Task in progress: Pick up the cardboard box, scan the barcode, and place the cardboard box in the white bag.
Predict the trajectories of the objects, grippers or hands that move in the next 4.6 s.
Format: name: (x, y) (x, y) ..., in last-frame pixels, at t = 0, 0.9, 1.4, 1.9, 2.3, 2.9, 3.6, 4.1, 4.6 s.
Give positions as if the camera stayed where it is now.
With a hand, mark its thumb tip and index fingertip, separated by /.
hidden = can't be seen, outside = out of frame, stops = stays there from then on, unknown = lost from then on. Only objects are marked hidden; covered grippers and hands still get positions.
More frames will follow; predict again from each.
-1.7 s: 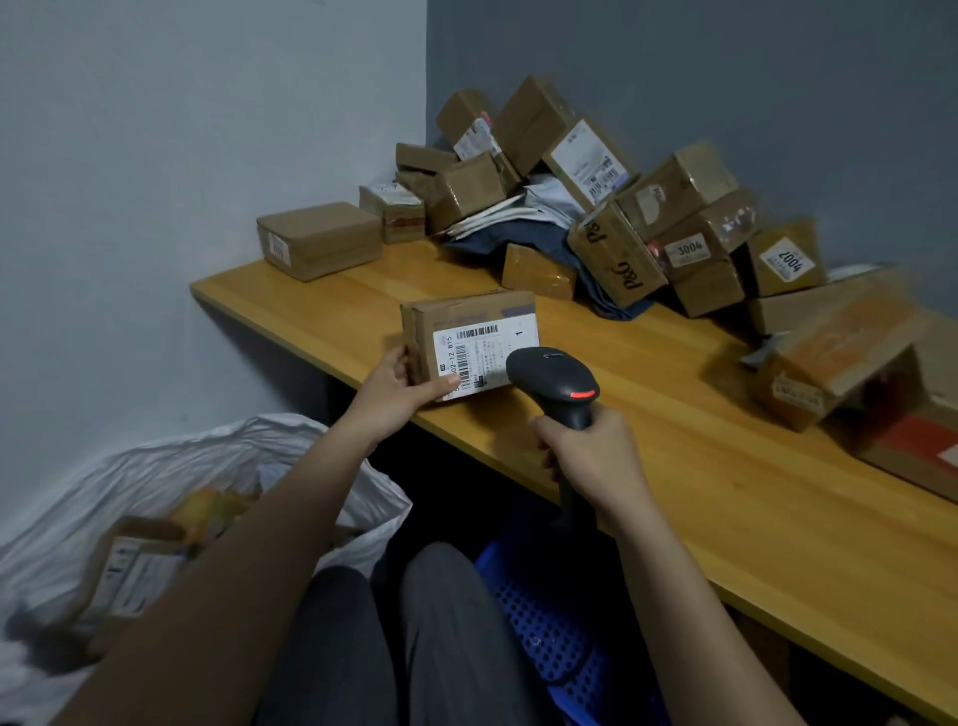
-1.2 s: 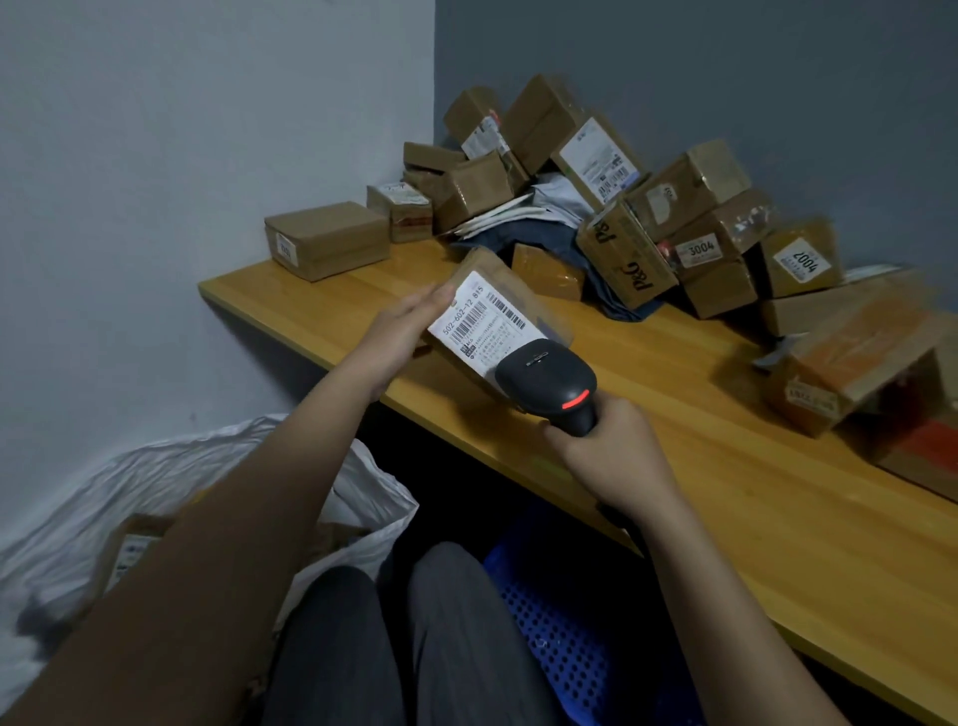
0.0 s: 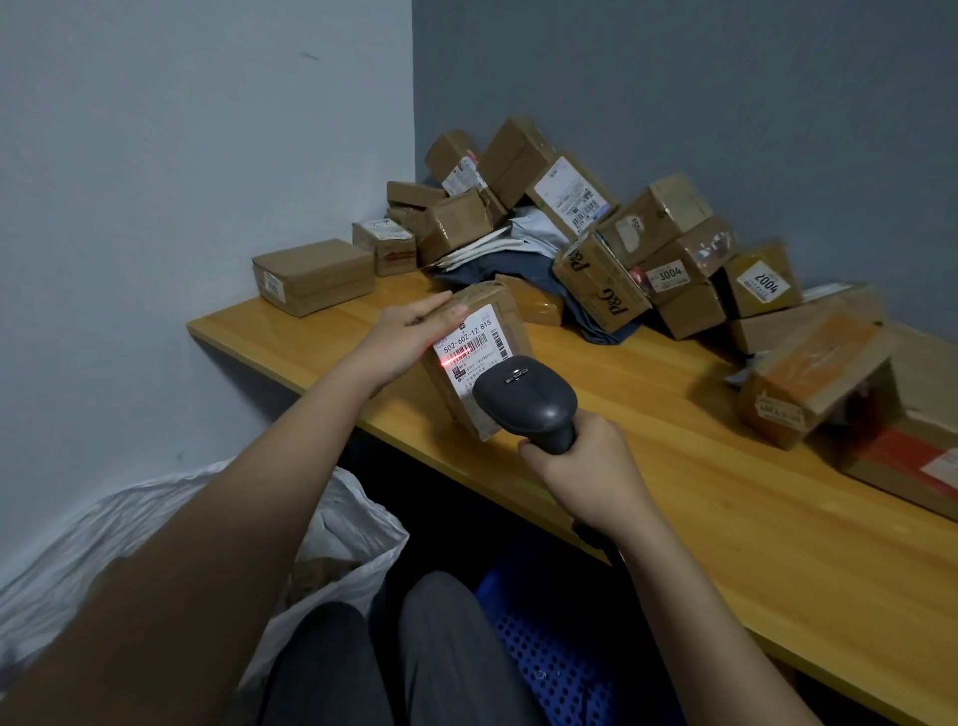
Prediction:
small cardboard box with white label: (479, 356) (164, 500) (223, 534) (241, 525) stops
black handheld barcode scanner: (536, 412) (302, 444) (313, 477) (373, 429) (659, 379) (954, 416) (794, 381) (651, 364) (653, 380)
small cardboard box with orange tape: (816, 374) (816, 374) (816, 374) (816, 374) (816, 374) (844, 368) (635, 335) (537, 385) (539, 410)
left hand: (464, 306)/(455, 288) (102, 482)/(93, 494) (175, 510)/(139, 535) (257, 428)/(260, 419) (514, 363)/(516, 361) (836, 432)/(788, 339) (613, 384)/(582, 306) (534, 383)/(484, 318) (523, 352)/(502, 360)
right hand: (524, 444)/(542, 449) (302, 475)/(315, 472) (319, 506)/(327, 503) (372, 461)/(382, 460) (631, 404)/(640, 406) (907, 429)/(917, 434) (756, 398)/(762, 401) (614, 383)/(621, 385) (615, 397)/(623, 395)

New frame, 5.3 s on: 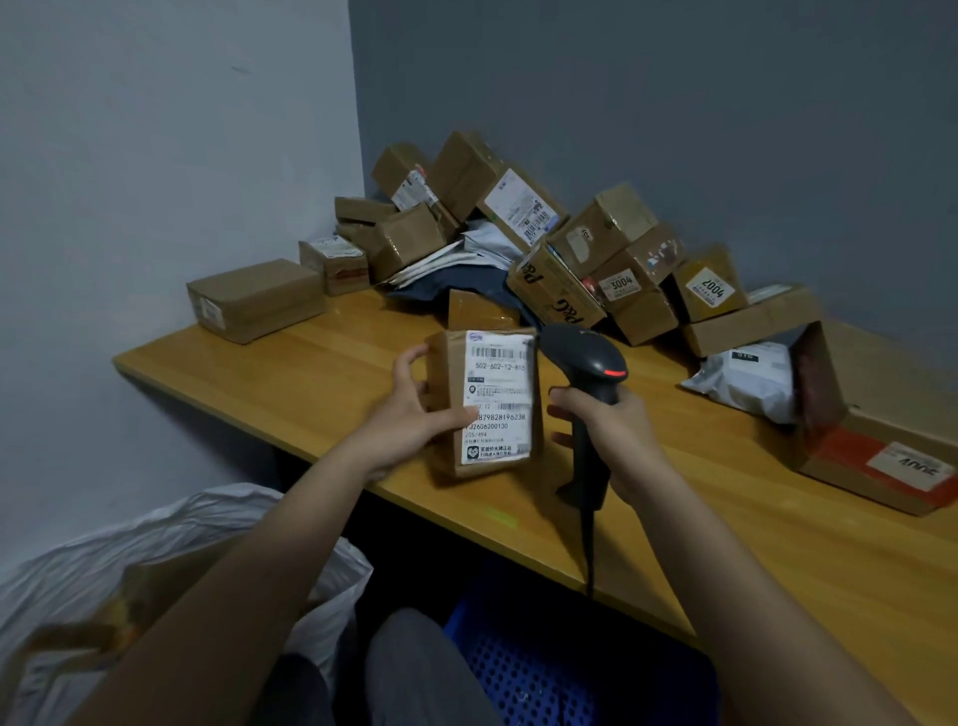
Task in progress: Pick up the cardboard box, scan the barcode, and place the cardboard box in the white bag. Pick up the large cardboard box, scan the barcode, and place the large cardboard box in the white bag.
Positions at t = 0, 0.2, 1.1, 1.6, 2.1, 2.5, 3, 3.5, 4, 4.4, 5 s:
black handheld barcode scanner: (590, 377) (565, 403) (553, 419) (345, 411) (205, 520) (253, 500) (464, 410) (859, 403) outside (873, 435) (814, 421)
small cardboard box with orange tape: (484, 401) (466, 387) (468, 388) (233, 406) (156, 605) (267, 621) stops
large cardboard box with red tape: (880, 416) (880, 416) (880, 416) (880, 416) (880, 416) (880, 416) (880, 416) (880, 416) (858, 409) (832, 443) (698, 423)
left hand: (476, 416)/(432, 349) (471, 417)/(401, 335) (477, 418)/(403, 331) (214, 448)/(111, 391) (134, 623)/(65, 580) (136, 570)/(110, 539) (326, 407)/(333, 398) (692, 374)/(679, 365) (876, 433)/(847, 396) (782, 414)/(754, 379) (623, 417)/(628, 371)
right hand: (547, 391)/(557, 383) (533, 429)/(544, 428) (522, 446)/(533, 452) (326, 450)/(344, 453) (213, 548)/(221, 547) (257, 531)/(272, 531) (449, 441)/(457, 438) (812, 423)/(819, 431) (949, 438)/outside (823, 443)/(828, 450) (776, 436)/(792, 444)

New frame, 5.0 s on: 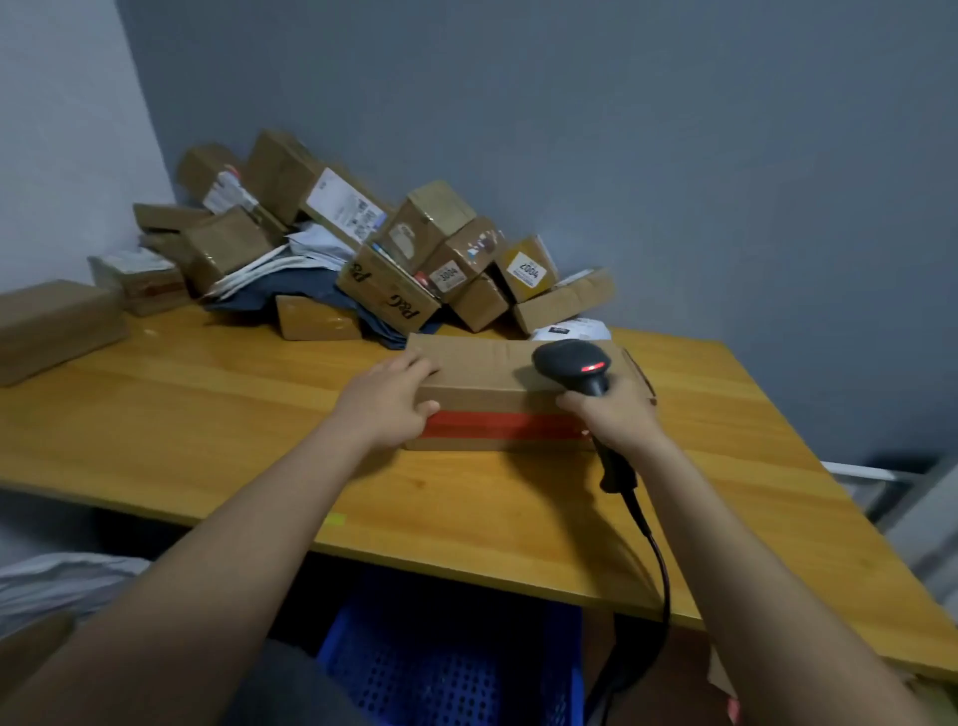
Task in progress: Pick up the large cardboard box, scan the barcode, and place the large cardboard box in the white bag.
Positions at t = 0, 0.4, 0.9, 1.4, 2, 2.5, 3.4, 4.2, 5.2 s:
black handheld barcode scanner: (581, 374) (451, 376) (339, 323) (321, 344) (267, 323) (225, 311) (211, 329) (167, 340) (319, 387)
large cardboard box with red tape: (516, 392) (350, 406) (240, 381) (245, 374) (261, 372) (261, 368) (211, 320) (218, 325) (115, 364)
left hand: (439, 397)/(442, 354) (229, 436)/(224, 380) (41, 367)/outside (145, 404)/(52, 364) (164, 398)/(69, 336) (170, 421)/(108, 364) (74, 282)/(26, 230) (72, 289)/(24, 228) (43, 405)/outside
right hand: (553, 392)/(572, 396) (427, 397)/(442, 390) (322, 332)/(347, 313) (310, 358)/(325, 349) (259, 344)/(280, 316) (216, 339)/(244, 318) (235, 370)/(244, 356) (204, 386)/(228, 374) (307, 408)/(334, 403)

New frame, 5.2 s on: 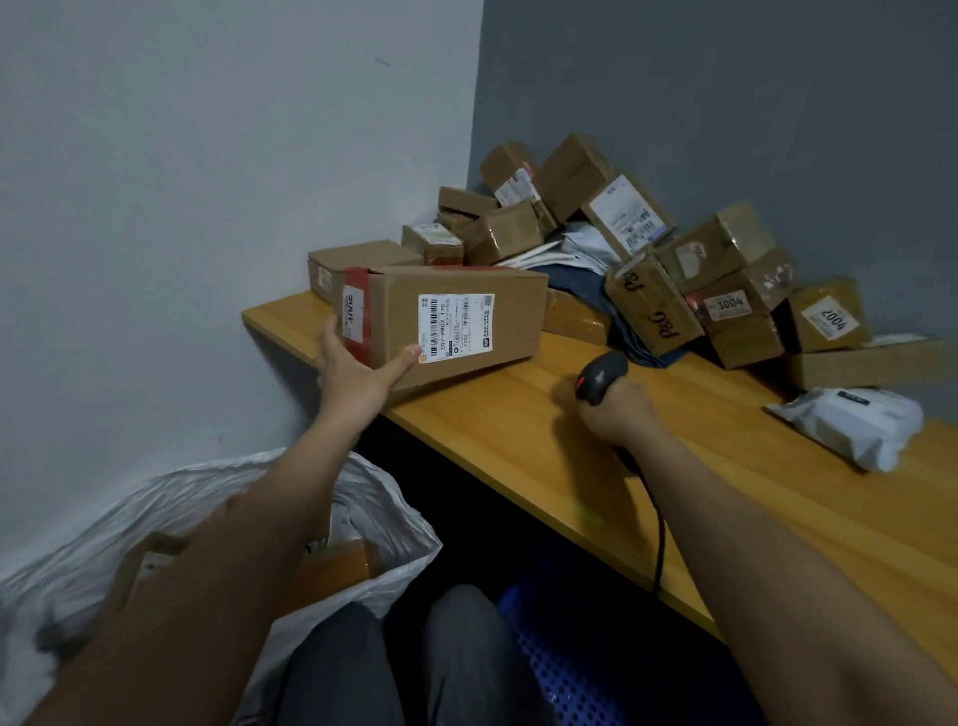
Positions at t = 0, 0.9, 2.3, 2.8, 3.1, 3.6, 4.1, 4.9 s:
black handheld barcode scanner: (603, 389) (609, 433) stops
large cardboard box with red tape: (445, 322) (470, 318) (234, 450) (181, 531) (203, 553) (185, 579) (153, 606) (135, 656)
large white woven sack: (210, 576) (210, 576) (210, 576) (216, 607) (210, 601) (199, 588) (190, 596) (169, 619)
left hand: (420, 345)/(336, 310) (439, 337)/(373, 316) (173, 470)/(181, 480) (123, 644)/(22, 683) unknown
right hand: (578, 403)/(597, 405) (559, 363)/(586, 329) (219, 474)/(290, 375) (208, 582)/(225, 475) (232, 612)/(226, 501) (196, 643)/(188, 537) (183, 628)/(145, 565) (183, 636)/(185, 614)

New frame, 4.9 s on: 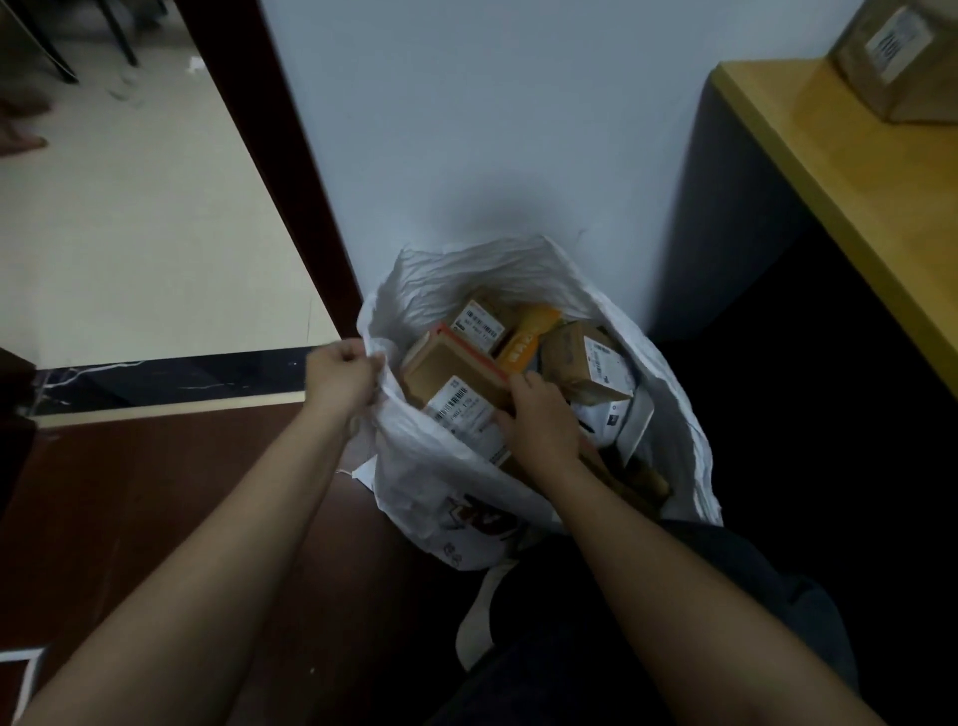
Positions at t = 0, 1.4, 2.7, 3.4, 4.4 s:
large cardboard box with red tape: (467, 401) (463, 431) stops
large white woven sack: (524, 412) (523, 411) (504, 402) (524, 371) (596, 298)
left hand: (380, 358)/(384, 361) (340, 158)/(354, 168) (387, 255)/(383, 209) (608, 123)/(595, 101) outside
right hand: (499, 408)/(506, 389) (718, 256)/(698, 264) (757, 312)/(708, 251) (889, 209)/(852, 120) (937, 216)/outside

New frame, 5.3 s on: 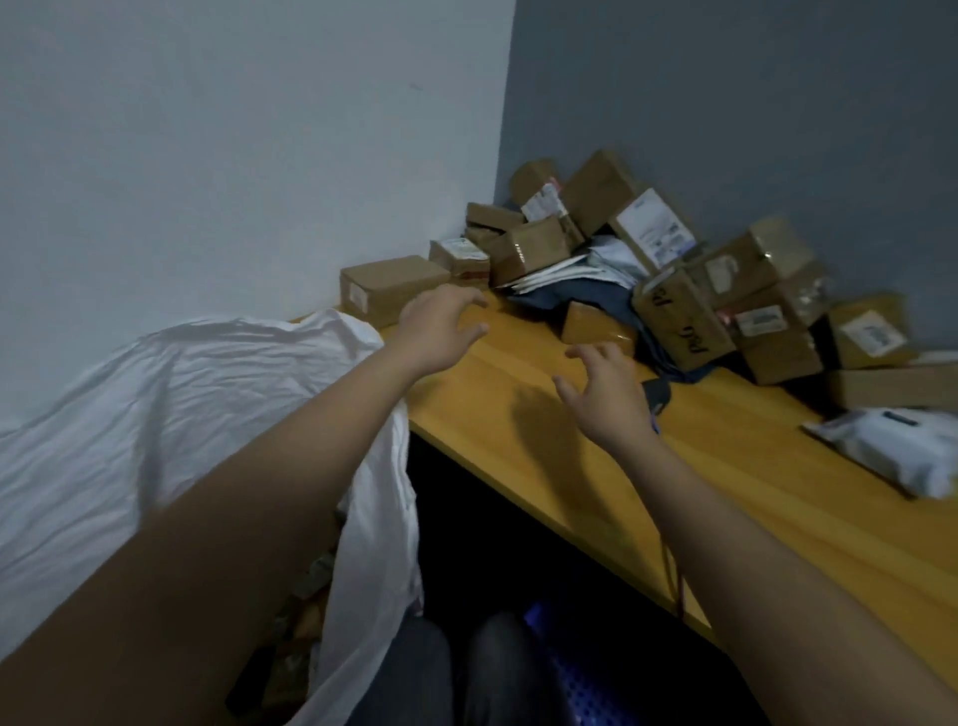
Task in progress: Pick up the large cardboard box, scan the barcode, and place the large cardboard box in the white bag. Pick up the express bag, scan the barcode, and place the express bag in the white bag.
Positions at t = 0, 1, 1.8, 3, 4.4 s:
black handheld barcode scanner: (654, 401) outside outside (790, 399) (729, 343)
white plastic express bag: (895, 446) (895, 446) (930, 447) (699, 435) (610, 335)
left hand: (490, 323)/(487, 299) (855, 419)/(859, 415) (948, 490)/(874, 423) (690, 438)/(659, 415) (617, 368)/(570, 313)
right hand: (552, 373)/(567, 353) outside outside (772, 396)/(770, 419) (723, 359)/(728, 379)

